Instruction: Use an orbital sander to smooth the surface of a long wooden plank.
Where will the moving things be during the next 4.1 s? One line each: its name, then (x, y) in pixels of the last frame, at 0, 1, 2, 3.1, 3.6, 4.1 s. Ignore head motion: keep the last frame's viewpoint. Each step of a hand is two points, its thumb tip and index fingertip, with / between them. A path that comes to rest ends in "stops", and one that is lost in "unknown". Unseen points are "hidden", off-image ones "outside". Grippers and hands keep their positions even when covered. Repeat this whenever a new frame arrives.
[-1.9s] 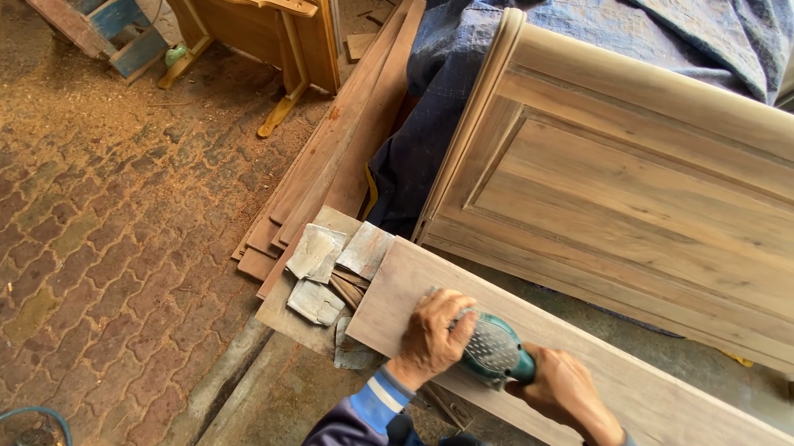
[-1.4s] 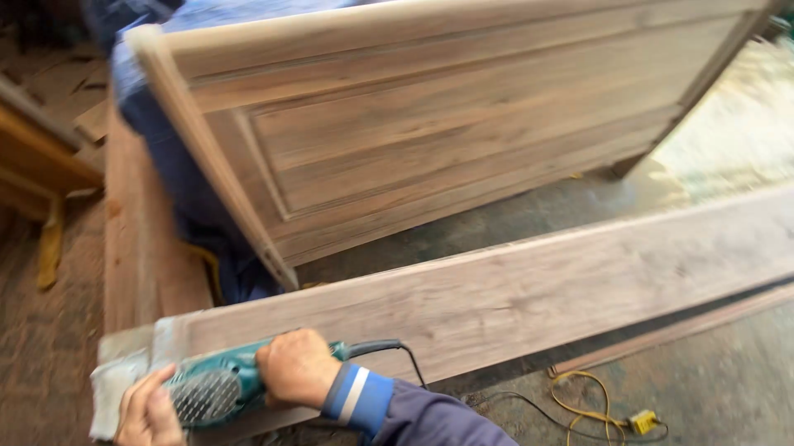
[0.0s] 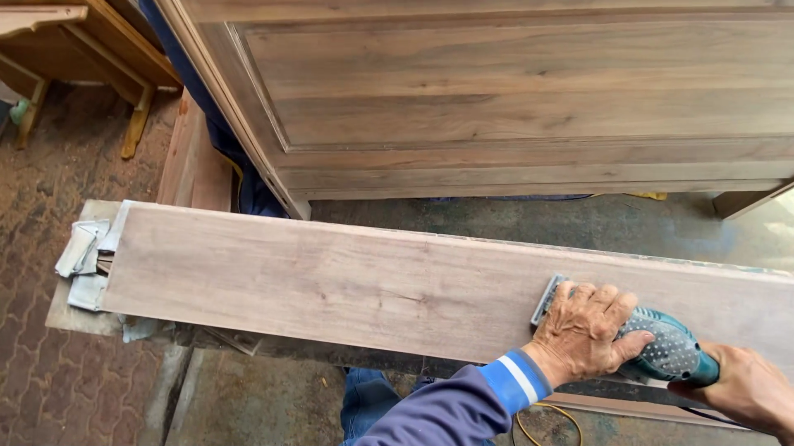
teal orbital sander: (645, 343) (320, 302) (274, 304) outside outside (656, 410)
left hand: (646, 338)/(624, 308) (266, 268)/(282, 288) (246, 271)/(255, 269) outside outside (644, 392)/(624, 368)
right hand: (671, 389)/(684, 373) (353, 327)/(364, 303) (298, 342)/(305, 331) outside outside (687, 445)/(697, 424)

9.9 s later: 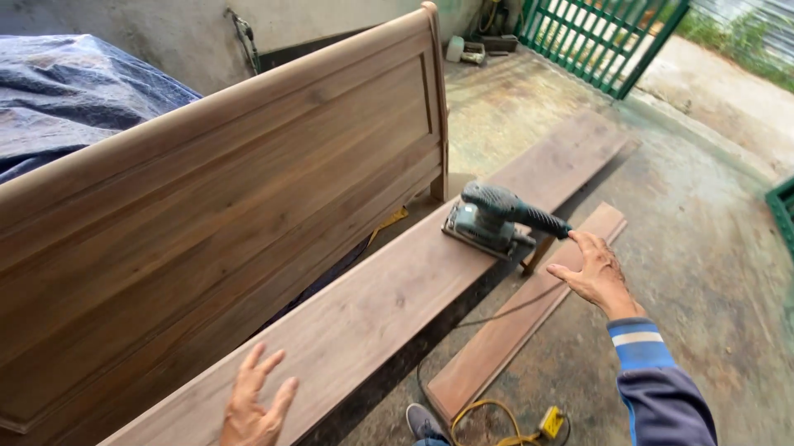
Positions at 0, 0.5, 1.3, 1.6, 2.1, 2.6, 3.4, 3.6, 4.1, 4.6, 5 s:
teal orbital sander: (489, 219) (479, 215) (469, 232) (444, 258) (479, 224) (517, 201) (438, 292) (397, 325) (338, 370) (445, 272) (513, 226)
left hand: (290, 384)/(276, 358) (396, 273)/(390, 258) (463, 236)/(452, 263) (430, 262)/(424, 288) (483, 234)/(466, 244) (527, 211)/(512, 226) (431, 292)/(426, 304) (380, 323)/(383, 329) (306, 367)/(313, 368) (465, 286)/(432, 273) (538, 245)/(504, 227)
right hand: (552, 271)/(572, 235) (510, 251)/(514, 246) (498, 264)/(481, 250) (474, 273)/(457, 268) (509, 251)/(492, 245) (551, 240)/(535, 227) (482, 303)/(459, 297) (444, 322)/(419, 316) (385, 359)/(371, 355) (490, 289)/(469, 280) (549, 255)/(542, 241)

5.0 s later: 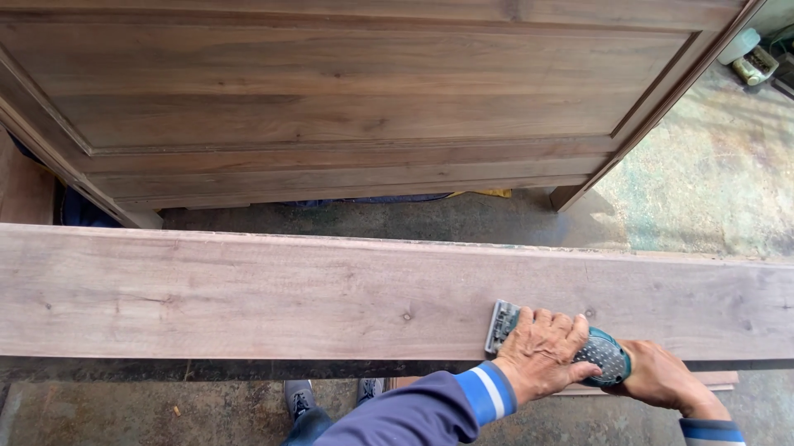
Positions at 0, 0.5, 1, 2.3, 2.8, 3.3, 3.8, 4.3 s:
teal orbital sander: (586, 356) (537, 336) (358, 314) (502, 318) (338, 293) (190, 258) (269, 263) (507, 279)
left hand: (597, 376)/(578, 320) (544, 315)/(509, 321) (330, 276)/(327, 304) (477, 279)/(470, 301) (299, 251)/(301, 277) (143, 216)/(152, 243) (232, 216)/(236, 240) (508, 289)/(491, 245)
right hand: (600, 383)/(607, 360) (568, 356)/(560, 336) (406, 325)/(399, 310) (533, 338)/(521, 305) (365, 312)/(370, 284) (230, 274)/(239, 254) (301, 287)/(307, 256) (531, 310)/(534, 287)

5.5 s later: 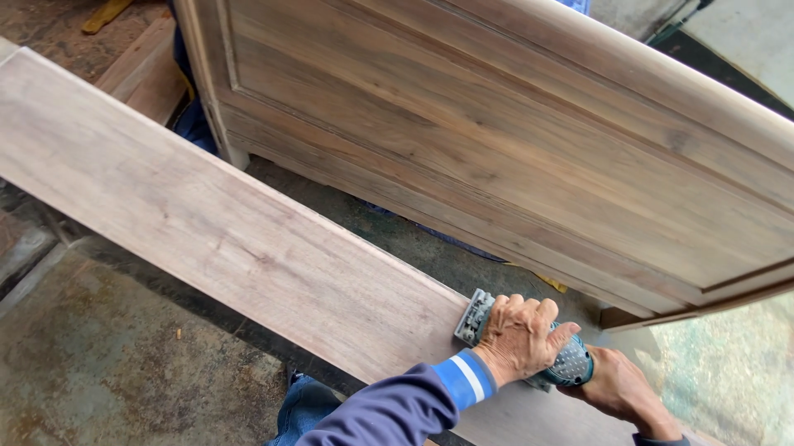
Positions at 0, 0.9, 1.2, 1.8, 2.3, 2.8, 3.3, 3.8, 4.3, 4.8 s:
teal orbital sander: (552, 356) (338, 233) (296, 207) (436, 292) (600, 397) (634, 430) (500, 340) (340, 224) (194, 135) (207, 143)
left hand: (578, 330)/(545, 327) (336, 186)/(319, 197) (288, 155)/(273, 168) (441, 248)/(419, 255) (615, 421)/(597, 359) outside/(634, 392) (514, 302)/(486, 305) (336, 174)/(319, 186) (182, 78)/(175, 95) (200, 83)/(191, 101)
right hand: (560, 387)/(574, 372) (362, 266)/(373, 244) (320, 240)/(332, 216) (450, 325)/(460, 305) (608, 434)/(624, 417) outside/(642, 435) (509, 372)/(523, 352) (354, 259)/(369, 241) (214, 169)/(233, 153) (224, 179)/(245, 161)

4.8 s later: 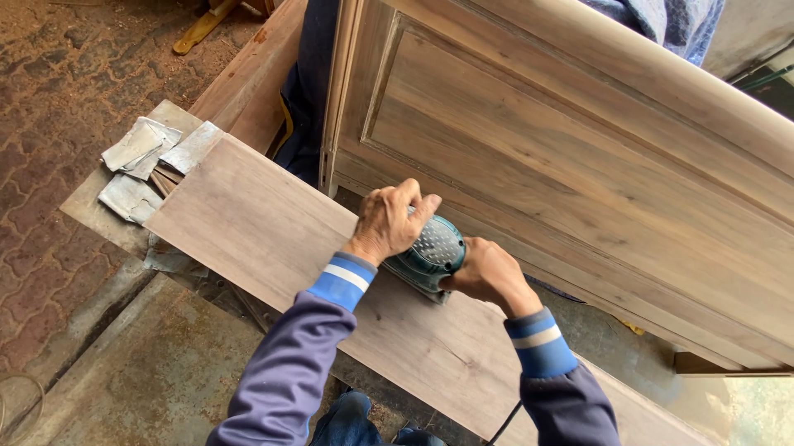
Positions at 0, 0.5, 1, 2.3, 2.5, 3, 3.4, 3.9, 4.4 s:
teal orbital sander: (428, 250) (563, 348) (682, 436) (410, 255) (365, 230) (380, 247) (517, 355) outside outside
left hand: (436, 196)/(414, 208) (590, 304)/(555, 306) (723, 414)/(684, 401) (405, 197)/(389, 210) (352, 168)/(341, 183) (363, 182)/(353, 198) (522, 298)/(500, 306) outside outside
right hand: (443, 287)/(452, 263) (571, 383)/(579, 366) outside/(689, 445) (428, 286)/(439, 261) (386, 263)/(399, 244) (398, 282)/(411, 261) (526, 384)/(534, 360) outside outside

